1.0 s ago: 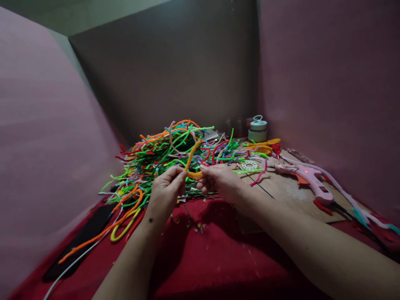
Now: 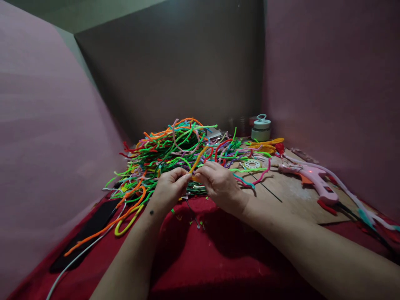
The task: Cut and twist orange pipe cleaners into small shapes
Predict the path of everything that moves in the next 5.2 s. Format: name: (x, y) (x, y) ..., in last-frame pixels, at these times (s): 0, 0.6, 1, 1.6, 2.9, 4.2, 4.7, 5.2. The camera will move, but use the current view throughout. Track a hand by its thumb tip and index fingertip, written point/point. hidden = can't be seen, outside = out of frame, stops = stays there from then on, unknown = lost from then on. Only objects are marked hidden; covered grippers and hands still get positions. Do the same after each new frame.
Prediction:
orange pipe cleaner: (195, 165) (196, 180) (197, 186) (196, 180) (206, 173) (215, 172) (212, 169) (212, 177)
left hand: (194, 176)/(190, 183) (195, 176)/(194, 181) (196, 175)/(194, 181) (195, 174)/(194, 180) (199, 169)/(197, 171) (211, 185)/(213, 175) (212, 191)/(224, 182) (207, 184)/(212, 183)
right hand: (198, 175)/(196, 181) (199, 182)/(198, 191) (199, 180)/(202, 191) (196, 185)/(198, 192) (200, 171)/(203, 172) (211, 163)/(213, 162) (205, 169)/(206, 170) (204, 172)/(203, 173)

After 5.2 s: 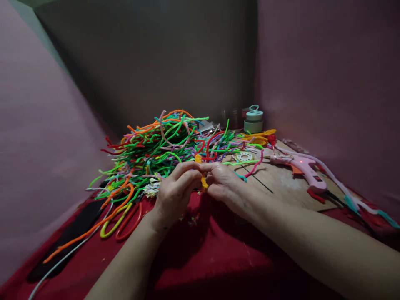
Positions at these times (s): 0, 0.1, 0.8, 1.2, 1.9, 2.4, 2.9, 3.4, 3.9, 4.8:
orange pipe cleaner: (201, 172) (199, 172) (192, 171) (186, 170) (187, 173) (189, 170) (189, 165) (189, 164) (189, 167) (191, 170)
left hand: (195, 179)/(201, 178) (194, 179)/(200, 178) (190, 181)/(193, 181) (183, 178)/(180, 184) (187, 181)/(185, 185) (184, 178)/(183, 179) (183, 172)/(177, 160) (194, 178)/(192, 170) (191, 189)/(194, 166) (197, 201)/(203, 180)
right hand: (193, 167)/(192, 168) (193, 167)/(192, 168) (191, 173)/(195, 174) (191, 177)/(194, 179) (192, 182)/(196, 186) (192, 181)/(195, 179) (192, 174)/(193, 173) (192, 171)/(192, 170) (189, 173)/(190, 174) (191, 175)/(197, 177)

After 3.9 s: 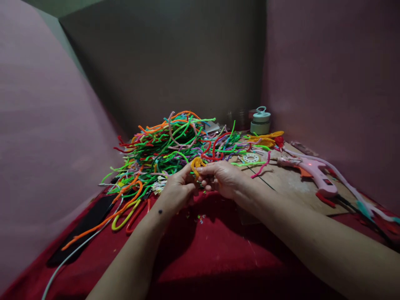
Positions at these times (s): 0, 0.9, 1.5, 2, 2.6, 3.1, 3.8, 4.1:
orange pipe cleaner: (197, 166) (199, 169) (198, 165) (196, 165) (194, 163) stops
left hand: (199, 188)/(202, 166) (204, 200)/(210, 179) (201, 181)/(200, 169) (205, 174)/(199, 176) (196, 173)/(198, 172) (192, 169)/(190, 170) (195, 170)/(196, 170) (196, 173)/(195, 171)
right hand: (198, 172)/(198, 173) (199, 174)/(205, 176) (198, 169)/(204, 173) (197, 163)/(201, 169) (198, 164)/(202, 170) (196, 166)/(199, 166) (198, 162)/(199, 161) (196, 171)/(194, 168)

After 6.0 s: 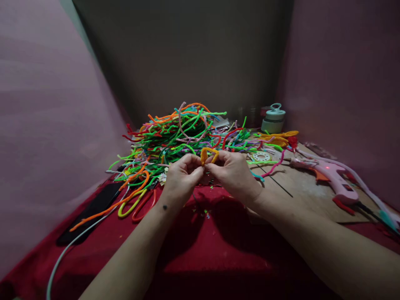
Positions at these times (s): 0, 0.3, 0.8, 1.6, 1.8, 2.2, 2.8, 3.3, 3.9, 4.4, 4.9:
orange pipe cleaner: (208, 155) (206, 153) (211, 162) (211, 161) (211, 163) (212, 165) (209, 156) (207, 155) (207, 155) (207, 158) (205, 162)
left hand: (208, 169)/(204, 167) (207, 164)/(205, 162) (211, 168)/(207, 168) (202, 165)/(198, 167) (206, 164)/(202, 158) (201, 160)/(197, 165) (210, 167)/(208, 173) (204, 164)/(201, 164) (205, 164)/(203, 166) (204, 165)/(205, 167) (205, 162)/(204, 162)
right hand: (209, 165)/(206, 166) (208, 157)/(208, 163) (208, 155)/(210, 160) (213, 150)/(215, 156) (209, 155)/(212, 163) (210, 156)/(213, 162) (209, 161)/(209, 163) (205, 163)/(208, 167) (205, 162)/(210, 167) (208, 167)/(213, 170) (205, 169)/(210, 173)

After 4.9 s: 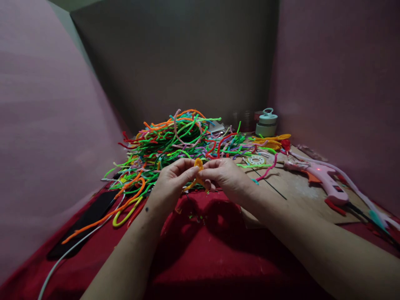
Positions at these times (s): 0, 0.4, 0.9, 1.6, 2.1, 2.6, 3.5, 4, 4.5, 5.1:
orange pipe cleaner: (199, 168) (195, 168) (201, 161) (209, 155) (214, 156) (199, 163) (197, 176) (198, 183) (197, 179) (201, 169)
left hand: (199, 168)/(199, 168) (195, 166)/(194, 167) (199, 173)/(197, 173) (199, 167)/(196, 167) (210, 172)/(212, 174) (185, 162)/(186, 162) (199, 171)/(199, 173) (200, 172)/(197, 177) (199, 169)/(196, 177) (201, 171)/(200, 175)
right hand: (199, 176)/(204, 179) (195, 178)/(198, 180) (201, 170)/(207, 176) (206, 161)/(209, 165) (208, 160)/(210, 163) (198, 170)/(201, 175) (197, 183)/(203, 188) (197, 186)/(205, 190) (197, 183)/(204, 187) (200, 174)/(207, 180)

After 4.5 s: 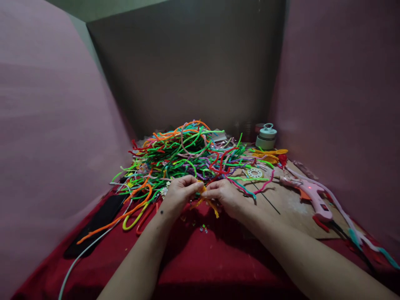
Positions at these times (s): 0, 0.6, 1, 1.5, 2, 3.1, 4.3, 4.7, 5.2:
orange pipe cleaner: (203, 193) (207, 183) (210, 178) (211, 178) (207, 179) (208, 182) (210, 182) (215, 178) (213, 179)
left hand: (205, 183)/(201, 190) (207, 186)/(205, 188) (206, 189)/(204, 196) (209, 188)/(206, 185) (205, 187)/(205, 180) (206, 190)/(205, 198) (209, 197)/(212, 207) (202, 190)/(207, 185) (211, 189)/(214, 195)
right hand: (203, 196)/(209, 200) (206, 188)/(211, 193) (209, 182)/(213, 189) (209, 184)/(209, 184) (209, 176)/(208, 182) (207, 186)/(205, 190) (209, 189)/(208, 189) (213, 181)/(217, 184) (211, 181)/(210, 186)

